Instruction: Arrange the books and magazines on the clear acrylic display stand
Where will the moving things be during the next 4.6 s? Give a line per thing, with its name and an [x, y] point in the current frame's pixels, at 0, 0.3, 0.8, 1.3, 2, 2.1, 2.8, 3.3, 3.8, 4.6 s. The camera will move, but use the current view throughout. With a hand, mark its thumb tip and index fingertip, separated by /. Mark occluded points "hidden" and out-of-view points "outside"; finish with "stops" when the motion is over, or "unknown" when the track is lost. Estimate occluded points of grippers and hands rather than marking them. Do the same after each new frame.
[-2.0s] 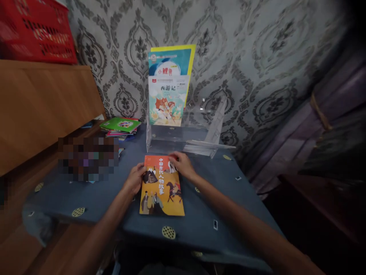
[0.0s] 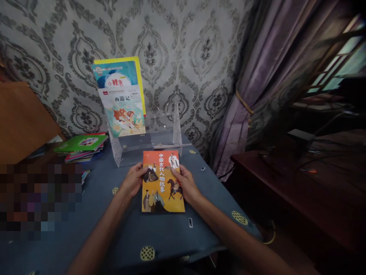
orange and yellow storybook: [162, 181] [168, 167] [169, 149] [166, 127] [163, 129] [162, 130] [163, 144] [141, 146] [146, 145] [145, 146]
white-edged book: [170, 147] [170, 147] [170, 147] [170, 147] [170, 147] [170, 147] [163, 126] [138, 128] [143, 127] [143, 128]
left hand: [151, 167]/[150, 164] [157, 152]/[156, 152] [158, 141]/[158, 142] [153, 120]/[154, 120] [150, 124]/[151, 124] [150, 124]/[151, 125] [152, 137]/[151, 133] [128, 137]/[128, 137] unknown
right hand: [170, 168]/[170, 166] [181, 155]/[178, 153] [181, 141]/[178, 139] [178, 121]/[175, 118] [175, 123]/[172, 120] [174, 123]/[171, 121] [173, 138]/[173, 133] [150, 144]/[150, 142] [153, 143]/[152, 138] [153, 136]/[155, 137]

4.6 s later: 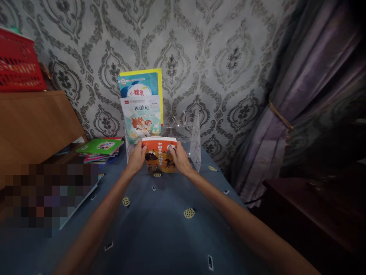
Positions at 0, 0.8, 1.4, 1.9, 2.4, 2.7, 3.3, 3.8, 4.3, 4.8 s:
black and orange lion-cover book: hidden hidden hidden hidden hidden [60, 192] [59, 192] [64, 203] [122, 218] [129, 219]
left hand: [146, 146]/[147, 147] [148, 142]/[150, 136] [148, 144]/[149, 133] [147, 147]/[142, 132] [148, 154]/[142, 139] [133, 168]/[130, 156] [93, 182]/[77, 178] [82, 203]/[86, 190] [136, 232]/[139, 212] [134, 224]/[128, 204]
right hand: [170, 147]/[171, 148] [171, 140]/[170, 137] [172, 141]/[173, 130] [172, 144]/[176, 132] [171, 149]/[175, 137] [172, 166]/[173, 156] [158, 197]/[153, 198] [157, 199]/[153, 199] [153, 200]/[147, 197] [129, 212]/[124, 201]

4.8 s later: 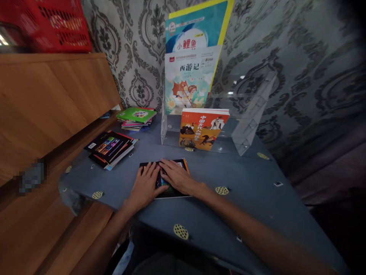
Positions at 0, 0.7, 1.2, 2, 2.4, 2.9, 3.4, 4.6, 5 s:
black and orange lion-cover book: [165, 179] [164, 179] [169, 188] [179, 222] [175, 203] [166, 164] [176, 163] [183, 160] [198, 157]
left hand: [166, 185]/[161, 168] [162, 180]/[151, 165] [165, 187]/[158, 169] [162, 234]/[179, 213] [162, 209]/[173, 199] [156, 164]/[156, 165] [157, 151]/[164, 154] [163, 145]/[155, 151] [172, 150]/[171, 157]
right hand: [162, 174]/[158, 165] [170, 188]/[175, 170] [179, 215]/[180, 192] [205, 247]/[189, 238] [202, 204]/[195, 195] [180, 167]/[178, 163] [181, 171]/[180, 167] [197, 159]/[191, 152] [197, 159]/[192, 154]

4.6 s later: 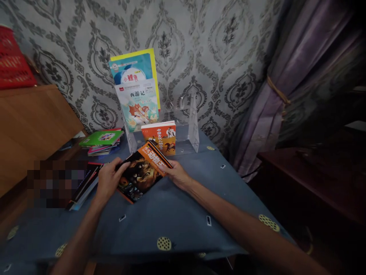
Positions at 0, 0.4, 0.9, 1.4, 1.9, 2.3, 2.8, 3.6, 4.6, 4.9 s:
black and orange lion-cover book: [142, 172] [154, 166] [153, 167] [152, 169] [151, 173] [156, 175] [155, 171] [155, 165] [160, 134] [160, 135]
left hand: [128, 163]/[123, 171] [138, 165]/[140, 172] [134, 163]/[143, 164] [134, 169]/[142, 172] [133, 177]/[137, 187] [134, 176]/[141, 171] [136, 174]/[142, 171] [138, 170]/[142, 169] [145, 138]/[145, 145] [146, 138]/[146, 145]
right hand: [159, 167]/[156, 162] [159, 166]/[157, 163] [161, 173]/[155, 169] [169, 174]/[164, 173] [171, 174]/[165, 173] [171, 175]/[166, 170] [171, 171]/[166, 171] [173, 168]/[172, 167] unknown

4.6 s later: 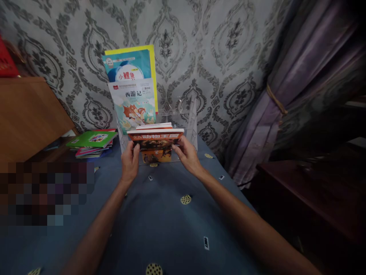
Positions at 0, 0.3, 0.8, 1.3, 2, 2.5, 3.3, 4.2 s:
black and orange lion-cover book: [156, 140] [155, 140] [156, 145] [156, 145] [155, 145] [154, 145] [137, 147] [136, 146]
left hand: [138, 144]/[139, 151] [140, 143]/[139, 150] [142, 148]/[143, 152] [142, 142]/[141, 137] [141, 143]/[143, 138] [141, 143]/[141, 135] [123, 143]/[123, 136] [121, 141]/[120, 129]

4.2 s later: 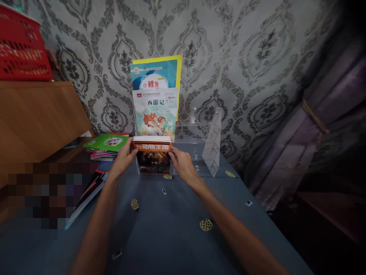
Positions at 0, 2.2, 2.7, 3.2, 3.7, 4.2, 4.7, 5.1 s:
black and orange lion-cover book: [153, 157] [189, 159] stops
dark blue military book: hidden [64, 188] [69, 194] [94, 199] [116, 203] [133, 219] [145, 216] [130, 208]
left hand: [138, 149]/[138, 136] [87, 185]/[74, 180] [91, 199]/[81, 186] [107, 210]/[104, 194] [125, 221]/[124, 201] [140, 242]/[141, 215] [138, 257]/[142, 221] [105, 212]/[113, 207]
right hand: [170, 153]/[164, 147] [200, 188]/[201, 183] [150, 208]/[142, 206] [138, 204]/[133, 198] [141, 196]/[136, 191] [143, 195]/[138, 197] [157, 181]/[150, 173] [158, 188]/[156, 184]

